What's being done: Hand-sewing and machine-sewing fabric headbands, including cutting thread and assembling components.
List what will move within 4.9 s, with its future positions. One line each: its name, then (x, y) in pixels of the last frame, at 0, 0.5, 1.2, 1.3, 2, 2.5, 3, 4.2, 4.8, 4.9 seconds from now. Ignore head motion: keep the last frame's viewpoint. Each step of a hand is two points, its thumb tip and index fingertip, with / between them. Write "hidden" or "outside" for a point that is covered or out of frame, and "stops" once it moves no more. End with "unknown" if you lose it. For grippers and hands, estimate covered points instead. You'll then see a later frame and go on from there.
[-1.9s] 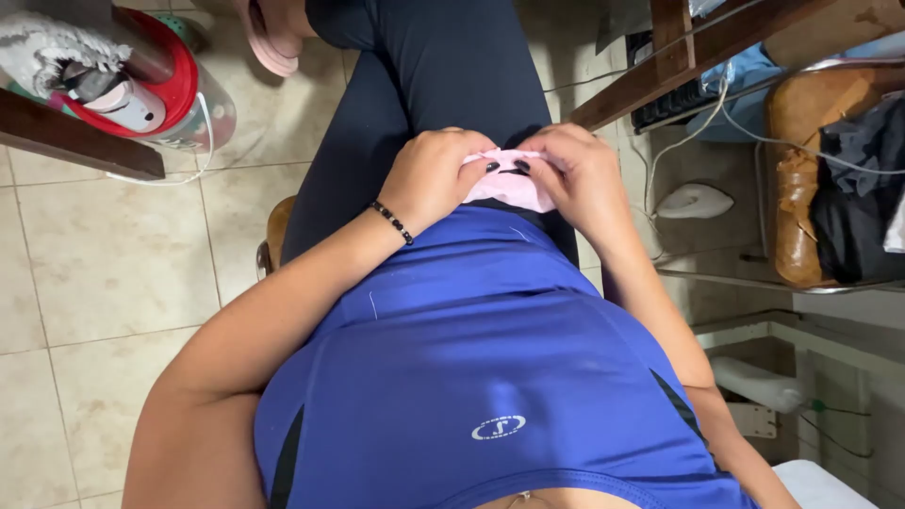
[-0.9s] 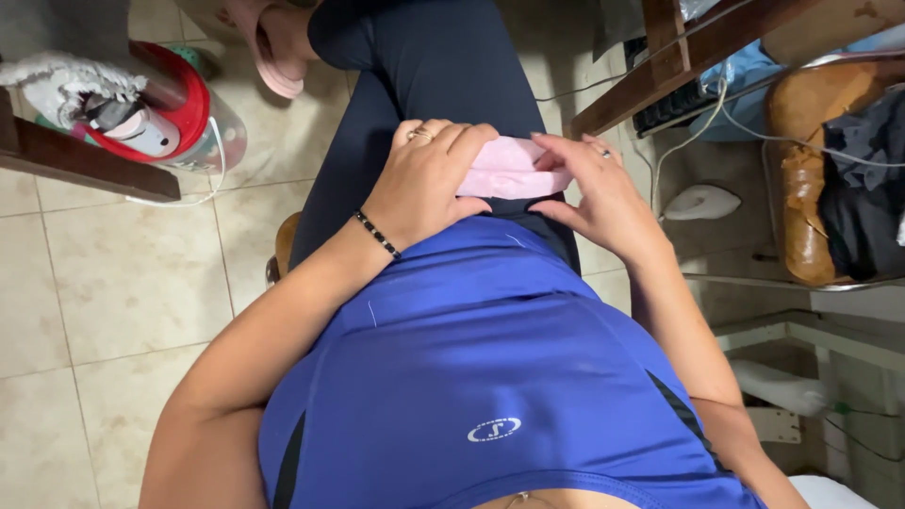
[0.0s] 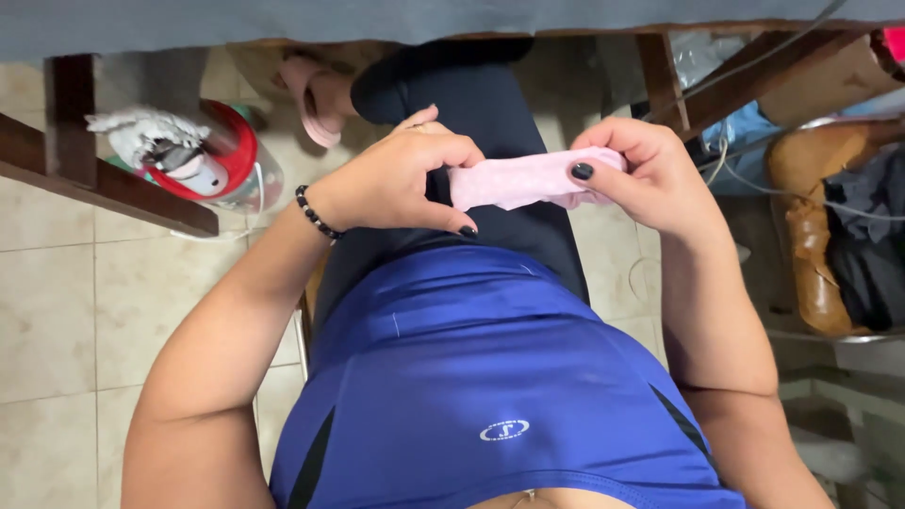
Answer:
pink fabric headband with white elastic: (532, 180) (531, 179) (539, 232) (541, 224) (531, 228) (570, 230) (538, 212) (541, 230) (530, 231) (527, 233)
left hand: (477, 233)/(471, 183) (470, 205)/(466, 178) (508, 235)/(523, 230) (507, 223)/(504, 237) (459, 198)/(440, 239) (491, 186)/(486, 225) (487, 192)/(483, 216) (490, 241)/(490, 250) (509, 249)/(519, 226) (513, 252)/(520, 236)
right hand: (569, 174)/(563, 165) (595, 179)/(593, 167) (553, 257)/(554, 239) (567, 249)/(566, 240) (648, 191)/(612, 260) (617, 223)/(538, 265) (662, 210)/(571, 151) (577, 244)/(593, 244) (536, 248)/(538, 210) (533, 256)/(534, 228)

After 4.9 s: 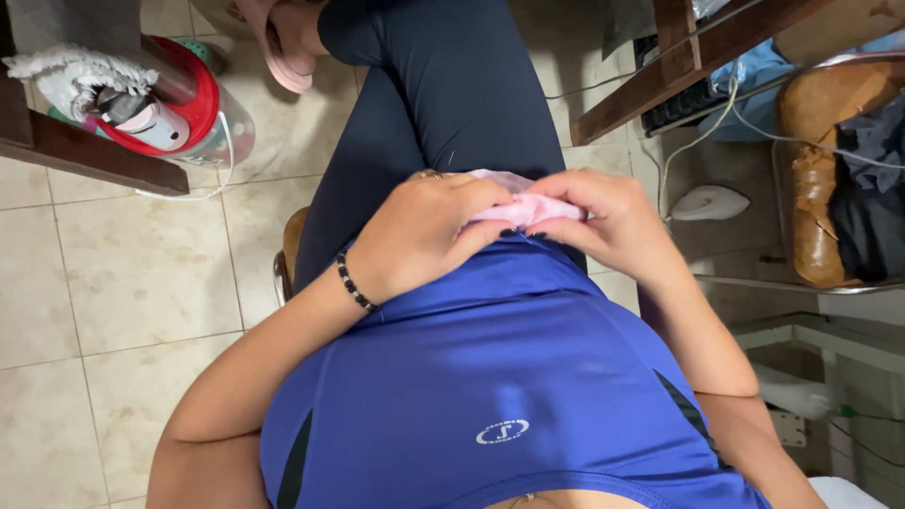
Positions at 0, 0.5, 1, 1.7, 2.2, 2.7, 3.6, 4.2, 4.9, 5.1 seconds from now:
pink fabric headband with white elastic: (520, 204) (514, 215) (534, 216) (512, 190) (515, 197) (505, 185) (535, 217) (521, 194) (555, 163) (520, 176)
left hand: (505, 226)/(513, 207) (499, 225)/(508, 214) (463, 221)/(459, 211) (489, 227)/(492, 201) (497, 214)/(496, 216) (449, 193)/(444, 196) (436, 220)/(433, 224) (498, 196)/(507, 198) (449, 150)/(438, 178) (483, 152)/(491, 139)
right hand: (528, 230)/(528, 197) (529, 234)/(524, 213) (634, 222)/(587, 170) (537, 201)/(535, 189) (534, 232)/(532, 189) (570, 218)/(567, 216) (713, 179)/(630, 219) (526, 238)/(515, 186) (761, 152)/(718, 164) (603, 127)/(577, 150)

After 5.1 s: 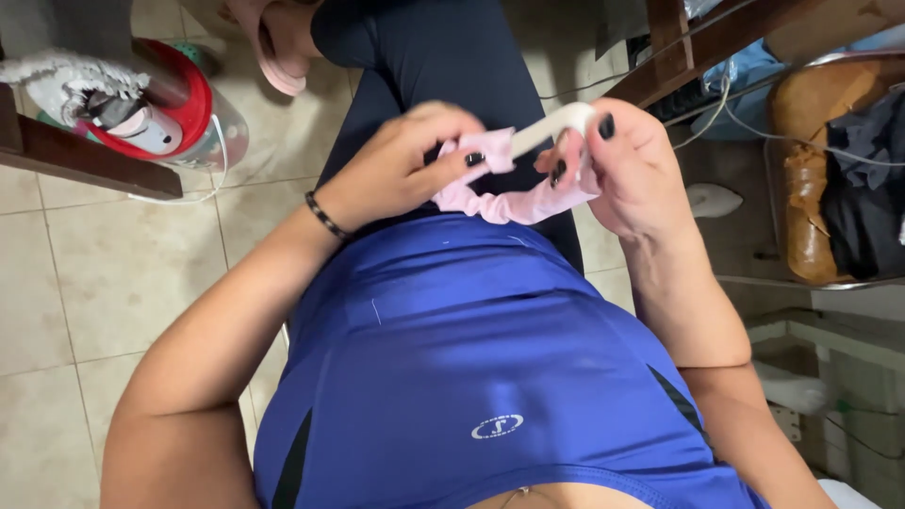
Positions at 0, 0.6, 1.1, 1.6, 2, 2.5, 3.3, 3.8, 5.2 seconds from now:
pink fabric headband with white elastic: (515, 181) (548, 164) (555, 176) (555, 169) (509, 177) (496, 181) (496, 181) (542, 182) (526, 204)
left hand: (477, 158)/(485, 145) (525, 216)/(480, 225) (555, 187)/(545, 236) (421, 209)/(422, 267) (477, 182)/(491, 213) (493, 200)/(518, 136) (507, 240)/(523, 147) (529, 256)/(541, 220) (524, 208)/(550, 215)
right hand: (595, 132)/(571, 155) (655, 72)/(626, 58) (694, 77)/(579, 33) (904, 78)/(712, 39) (618, 129)/(545, 86) (566, 183)/(515, 166) (528, 203)/(510, 200) (643, 137)/(620, 145) (588, 179)/(554, 114)

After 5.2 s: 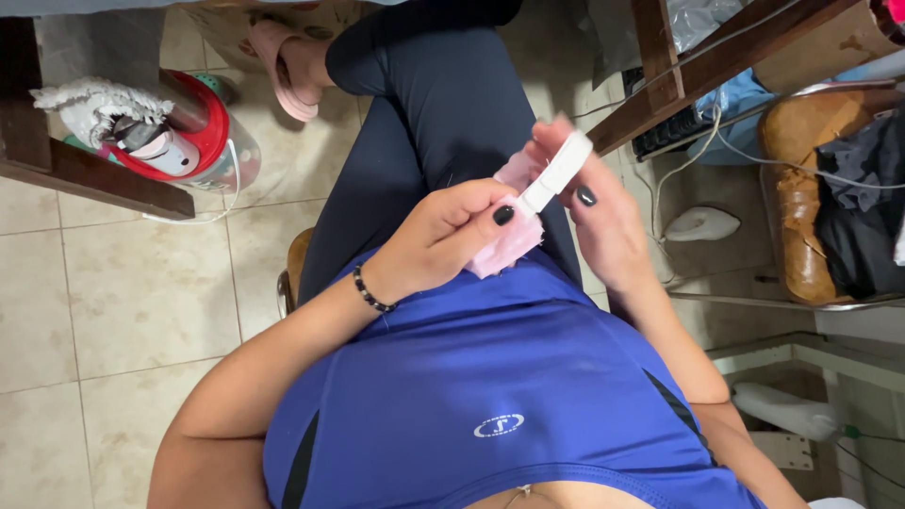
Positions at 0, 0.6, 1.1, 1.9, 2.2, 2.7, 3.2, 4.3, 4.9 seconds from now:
pink fabric headband with white elastic: (520, 212) (522, 173) (492, 152) (492, 147) (488, 140) (505, 150) (499, 172) (527, 142) (533, 213)
left hand: (518, 215)/(542, 222) (367, 118)/(429, 188) (433, 128)/(436, 103) (443, 158)/(422, 114) (430, 191)/(455, 182) (492, 190)/(484, 188) (486, 199)/(488, 190) (525, 224)/(507, 216) (527, 161)/(539, 161)
right hand: (577, 189)/(546, 131) (692, 124)/(686, 75) (537, 205)/(533, 172) (567, 135)/(580, 100) (503, 221)/(501, 184) (524, 225)/(513, 193) (541, 237)/(512, 204) (594, 94)/(573, 71) (602, 145)/(585, 132)

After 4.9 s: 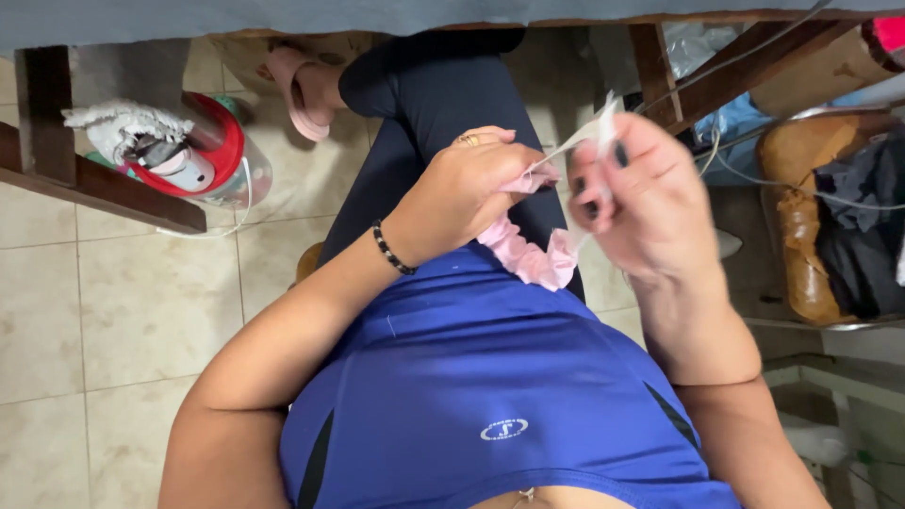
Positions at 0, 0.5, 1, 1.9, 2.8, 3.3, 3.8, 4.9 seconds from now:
pink fabric headband with white elastic: (537, 226) (540, 218) (549, 201) (580, 153) (571, 158) (541, 166) (549, 198) (477, 150)
left hand: (532, 178)/(543, 178) (518, 237)/(543, 173) (566, 230)/(554, 176) (555, 179)/(547, 156) (531, 266)/(513, 227) (556, 169)/(573, 142) (535, 176)/(533, 186) (419, 72)/(434, 63)
right hand: (601, 162)/(586, 151) (596, 157)/(568, 140) (599, 160)/(585, 121) (639, 30)/outside (669, 52)/(679, 27) (589, 148)/(580, 102) (594, 122)/(588, 93) (546, 188)/(549, 174)

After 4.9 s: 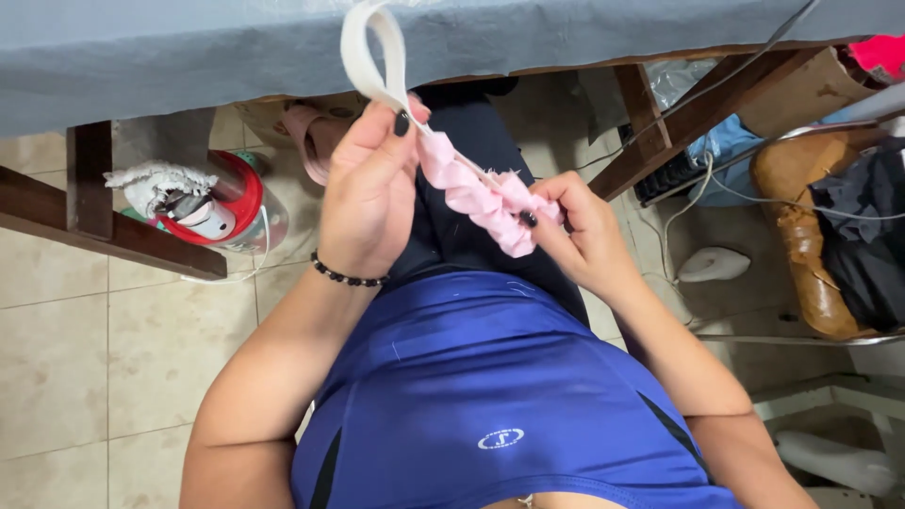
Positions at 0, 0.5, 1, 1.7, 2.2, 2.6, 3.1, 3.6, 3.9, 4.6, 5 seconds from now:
pink fabric headband with white elastic: (467, 184) (493, 154) (495, 197) (488, 212) (480, 185) (533, 191) (516, 219) (533, 175) (512, 203) (523, 186) (475, 227)
left hand: (411, 121)/(424, 113) (487, 153)/(494, 126) (480, 153)/(490, 151) (483, 163)/(489, 167) (494, 170)/(507, 164) (508, 189)/(520, 179) (509, 220)/(520, 211) (500, 211)/(509, 197) (508, 215)/(511, 187) (510, 222)/(509, 204) (482, 210)/(494, 204)
right hand: (533, 214)/(535, 201) (486, 210)/(499, 214) (539, 203)/(539, 186) (555, 219)/(529, 197) (491, 207)/(504, 203) (514, 231)/(551, 139) (563, 149)/(568, 138) (585, 158)/(579, 155) (532, 201)/(545, 169) (549, 187)/(576, 168) (594, 77)/(616, 64)

